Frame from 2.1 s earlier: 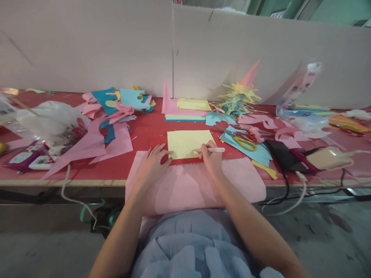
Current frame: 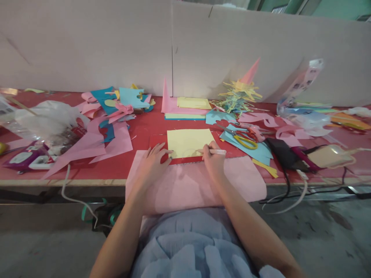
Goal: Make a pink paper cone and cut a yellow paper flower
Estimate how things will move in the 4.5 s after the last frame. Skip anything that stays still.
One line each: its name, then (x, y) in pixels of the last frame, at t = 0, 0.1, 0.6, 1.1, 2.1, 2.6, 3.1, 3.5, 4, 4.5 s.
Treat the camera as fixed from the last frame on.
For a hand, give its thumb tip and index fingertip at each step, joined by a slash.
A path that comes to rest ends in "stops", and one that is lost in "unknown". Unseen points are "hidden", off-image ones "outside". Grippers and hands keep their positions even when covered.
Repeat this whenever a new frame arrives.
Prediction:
white pen: (214, 151) (218, 151) (219, 152) (223, 150) (201, 146) (215, 145) (208, 152) (204, 154) stops
left hand: (169, 158)/(171, 154) (169, 158)/(171, 154) (169, 158)/(172, 153) (168, 157)/(174, 150) (173, 162)/(179, 154) (172, 161)/(179, 156) (173, 162)/(177, 156) (173, 162)/(176, 157) unknown
right hand: (208, 146)/(209, 154) (210, 148)/(211, 154) (209, 144)/(210, 153) (213, 141)/(212, 150) (198, 146)/(195, 142) (207, 139)/(204, 134) (197, 147)/(201, 155) (192, 150)/(197, 157) stops

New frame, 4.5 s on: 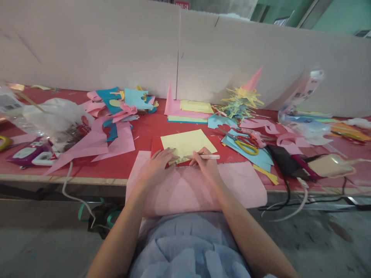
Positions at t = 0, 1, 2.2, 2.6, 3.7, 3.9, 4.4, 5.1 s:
white pen: (206, 157) (209, 157) (215, 158) (217, 146) (223, 148) (218, 149) (223, 149) (214, 156)
right hand: (195, 152)/(198, 158) (200, 150)/(201, 157) (207, 151)/(208, 158) (204, 141)/(209, 149) (210, 146)/(214, 152) (208, 146)/(212, 153) (211, 148)/(216, 154) (205, 146)/(206, 156)

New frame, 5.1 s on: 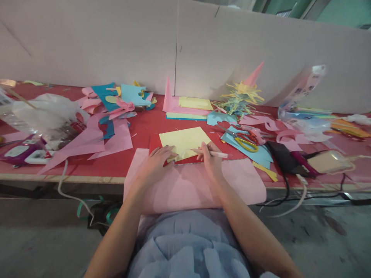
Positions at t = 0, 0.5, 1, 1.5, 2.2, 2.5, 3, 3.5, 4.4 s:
yellow paper sheet: (186, 142) (186, 142) (186, 142) (186, 142) (186, 142) (186, 144) (191, 141) (191, 142) (193, 148)
white pen: (213, 153) (207, 153) (206, 154) (207, 153) (227, 148) (210, 152) (203, 157) (211, 159) (203, 129)
left hand: (173, 162)/(177, 157) (173, 162)/(177, 157) (173, 161)/(176, 157) (173, 161)/(176, 157) (173, 161)/(177, 157) (169, 159)/(177, 156) (172, 158)/(174, 148) (178, 161)/(174, 149) (177, 156)/(179, 149)
right hand: (204, 143)/(205, 153) (195, 147)/(198, 156) (194, 149)/(197, 158) (195, 148)/(199, 157) (232, 142)/(226, 145) (206, 144)/(203, 140) (201, 153)/(201, 148) (207, 164)/(200, 155) (193, 124)/(184, 133)

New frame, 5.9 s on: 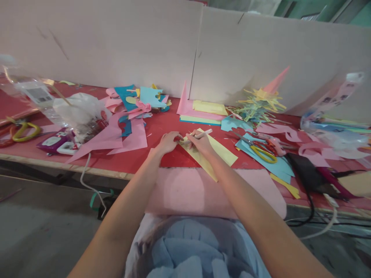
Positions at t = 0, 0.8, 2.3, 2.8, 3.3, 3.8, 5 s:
white pen: (200, 135) (201, 135) (206, 134) (210, 139) (215, 176) (235, 166) (213, 145)
left hand: (177, 142)/(183, 140) (178, 141)/(183, 140) (177, 142)/(183, 140) (182, 144)/(190, 138) (184, 140)/(191, 137) (186, 144)/(191, 141) (185, 144)/(191, 141)
right hand: (187, 134)/(193, 141) (189, 134)/(194, 141) (196, 136)/(201, 140) (202, 133)/(199, 135) (213, 170)/(204, 168) (222, 159)/(217, 155) (201, 145)/(206, 151)

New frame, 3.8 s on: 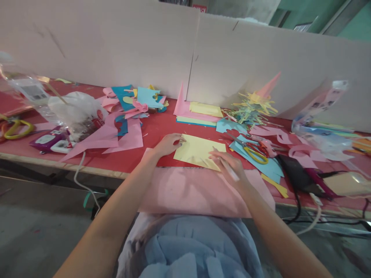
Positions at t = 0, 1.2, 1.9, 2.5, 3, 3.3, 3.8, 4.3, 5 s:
white pen: (227, 165) (207, 145) stops
right hand: (215, 159)/(210, 155) (195, 145)/(200, 151) (195, 143)/(200, 151) (195, 143)/(199, 151) (195, 143)/(199, 151) (196, 143)/(199, 151) (199, 143)/(202, 150) (199, 142)/(203, 149) (197, 142)/(200, 150)

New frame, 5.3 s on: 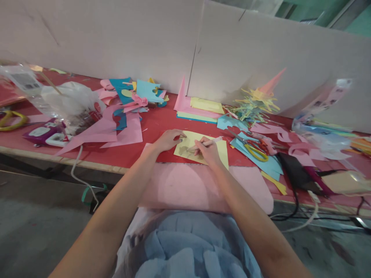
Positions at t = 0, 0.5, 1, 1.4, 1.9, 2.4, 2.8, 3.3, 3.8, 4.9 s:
white pen: (208, 143) (210, 142) (210, 143) (210, 143) (211, 143) (215, 142) (215, 142) (215, 142) (227, 155) hidden
left hand: (182, 140)/(187, 138) (182, 140)/(187, 138) (181, 140)/(187, 138) (181, 140)/(186, 138) (181, 140)/(187, 138) (182, 140)/(187, 138) (182, 140)/(187, 138) (182, 140)/(187, 138) (182, 140)/(186, 135) (177, 126)/(178, 123)
right hand: (196, 140)/(200, 148) (198, 139)/(201, 147) (199, 139)/(202, 147) (200, 139)/(202, 147) (202, 140)/(204, 147) (205, 141)/(207, 148) (206, 142)/(208, 148) (206, 142)/(209, 148) (217, 145)/(213, 144) unknown

